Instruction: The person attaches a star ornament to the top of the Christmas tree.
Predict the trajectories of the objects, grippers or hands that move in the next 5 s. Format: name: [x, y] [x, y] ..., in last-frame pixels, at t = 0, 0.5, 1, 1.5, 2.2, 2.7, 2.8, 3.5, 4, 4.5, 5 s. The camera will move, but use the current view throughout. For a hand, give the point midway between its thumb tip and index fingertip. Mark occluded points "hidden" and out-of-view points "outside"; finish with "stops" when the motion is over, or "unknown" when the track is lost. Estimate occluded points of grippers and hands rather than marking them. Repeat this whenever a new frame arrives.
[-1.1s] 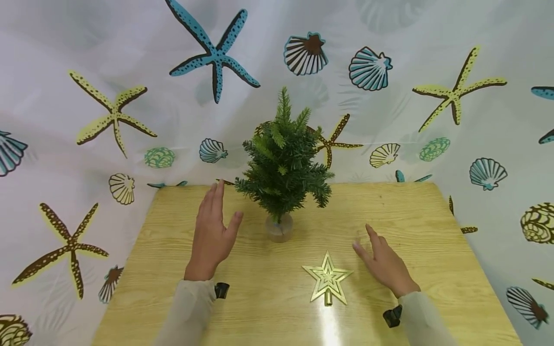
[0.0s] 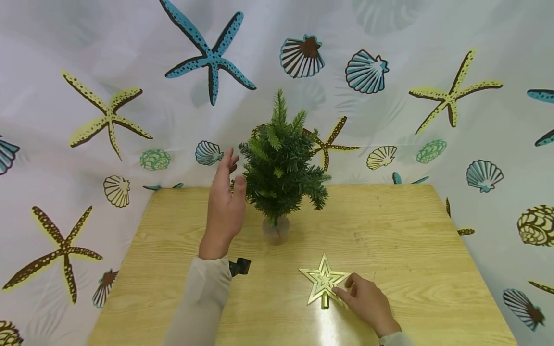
gold star tree topper: [325, 281] [325, 281] [324, 281] [324, 282] [328, 276] [332, 262] [336, 257] [350, 235] [361, 210] [372, 188] [371, 164]
left hand: [227, 160] [240, 143] [255, 127] [268, 122] [272, 129] [273, 131] stops
right hand: [317, 278] [317, 284] [318, 287] [320, 288] [321, 284] [320, 272] [321, 269] [330, 251] [337, 231] [343, 212] [342, 195]

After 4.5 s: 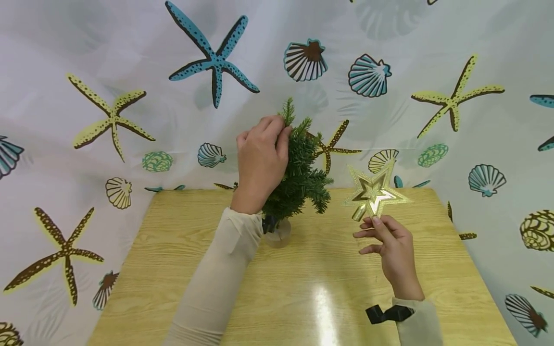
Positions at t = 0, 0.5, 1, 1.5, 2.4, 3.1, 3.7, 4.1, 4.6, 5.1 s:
gold star tree topper: [375, 191] [374, 168] [367, 156] [365, 140] [350, 93] [335, 63] [313, 49] [301, 53] [293, 60] [295, 64]
right hand: [345, 215] [345, 198] [340, 187] [336, 174] [323, 139] [310, 115] [293, 102] [285, 103] [282, 109] [283, 113]

